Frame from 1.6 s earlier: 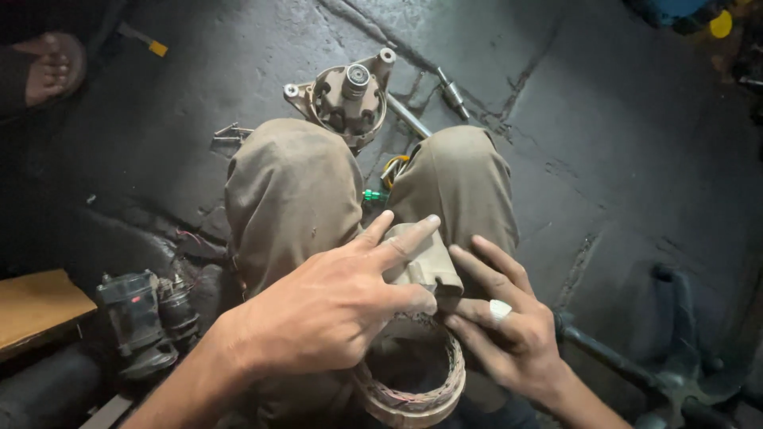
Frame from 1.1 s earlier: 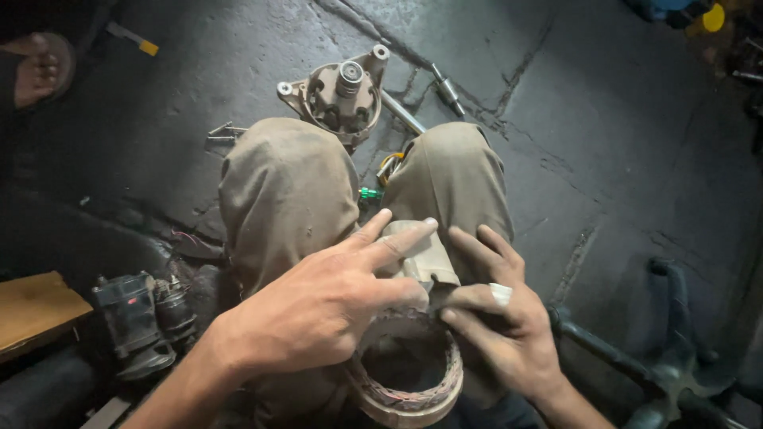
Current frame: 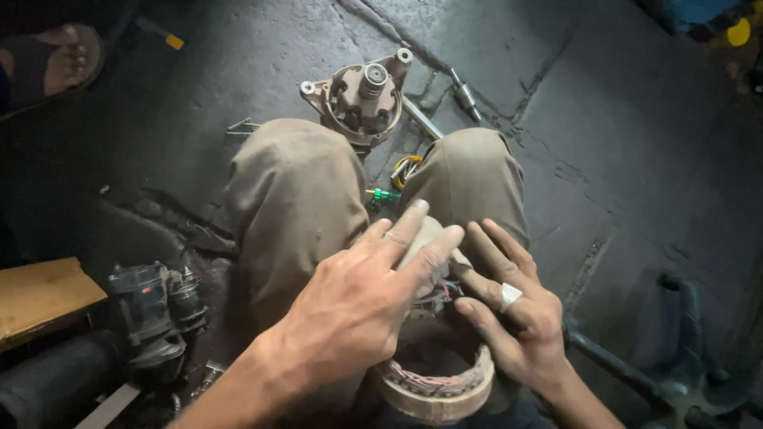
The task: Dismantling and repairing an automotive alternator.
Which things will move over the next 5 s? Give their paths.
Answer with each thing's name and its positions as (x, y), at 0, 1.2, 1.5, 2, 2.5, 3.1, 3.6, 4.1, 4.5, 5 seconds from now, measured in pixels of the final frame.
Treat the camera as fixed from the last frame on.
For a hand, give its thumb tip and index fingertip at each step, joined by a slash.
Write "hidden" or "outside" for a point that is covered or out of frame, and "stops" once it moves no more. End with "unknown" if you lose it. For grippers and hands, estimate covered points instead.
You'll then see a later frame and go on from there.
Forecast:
perforated alternator rear housing: (423, 265) (441, 265) (455, 262) (453, 267) (449, 272) (443, 277) (454, 274) (438, 269) (432, 266) (428, 263)
stator ring with copper windings: (433, 369) (424, 360) (435, 348) (438, 357) (433, 359) (426, 359) (417, 363) (444, 358) (429, 352) (429, 352)
left hand: (408, 290)/(456, 223) (414, 290)/(447, 257) (416, 302)/(431, 276) (418, 278)/(420, 270) (414, 289)/(430, 271) (425, 282)/(432, 265) (439, 284)/(497, 277) (415, 249)/(446, 203) (419, 242)/(425, 226) (415, 243)/(420, 225)
right hand: (459, 300)/(458, 265) (417, 378)/(414, 376) (428, 376)/(420, 365) (428, 381)/(423, 367) (440, 386)/(418, 374) (423, 387)/(414, 373) (416, 396)/(407, 385) (480, 417)/(458, 397) (467, 312)/(459, 264) (449, 281)/(443, 253)

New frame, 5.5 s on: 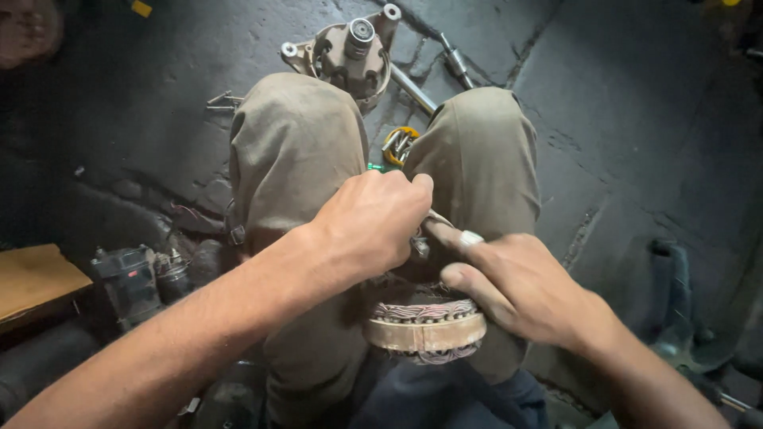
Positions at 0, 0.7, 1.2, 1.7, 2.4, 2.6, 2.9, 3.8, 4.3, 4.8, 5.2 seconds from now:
perforated alternator rear housing: (420, 244) (420, 259) (406, 249) (415, 240) (415, 241) (406, 242) (405, 245) (425, 252) (451, 280) (440, 267) (433, 272)
stator ring with copper windings: (426, 322) (426, 322) (426, 322) (426, 322) (426, 322) (426, 322) (426, 322) (444, 352) hidden hidden hidden
left hand: (396, 229)/(403, 207) (405, 236)/(398, 218) (397, 238)/(403, 215) (401, 230)/(407, 211) (391, 238)/(406, 213) (377, 246)/(397, 220) (388, 243)/(402, 209) (409, 257)/(423, 211) (473, 340)/(507, 340) (419, 307)/(382, 293) (408, 301)/(359, 272)
right hand: (444, 277)/(430, 226) (491, 297)/(467, 263) (431, 288)/(393, 283) (438, 275)/(420, 273) (430, 280)/(422, 244) (428, 277)/(417, 241) (421, 273)/(405, 229) (497, 269)/(491, 252) (516, 313)/(507, 259) (461, 343)/(488, 262) (448, 336)/(481, 271)

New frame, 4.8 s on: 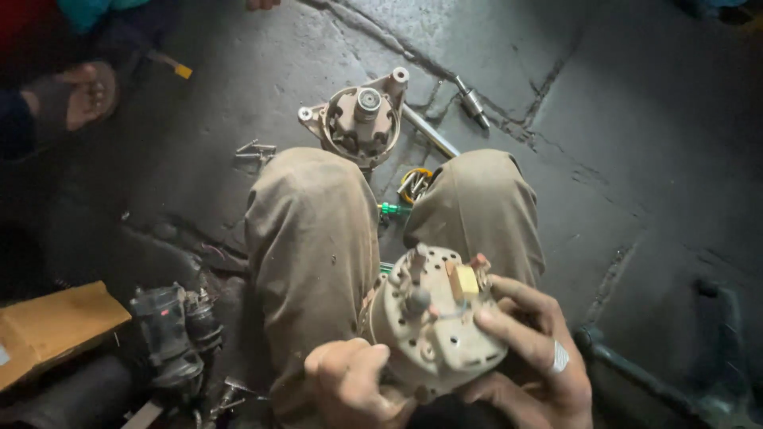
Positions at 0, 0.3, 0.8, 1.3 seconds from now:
left hand: (417, 360)/(378, 348) (413, 347)/(362, 321) (346, 355)/(376, 366) unknown
right hand: (460, 397)/(481, 315) (447, 388)/(476, 323) stops

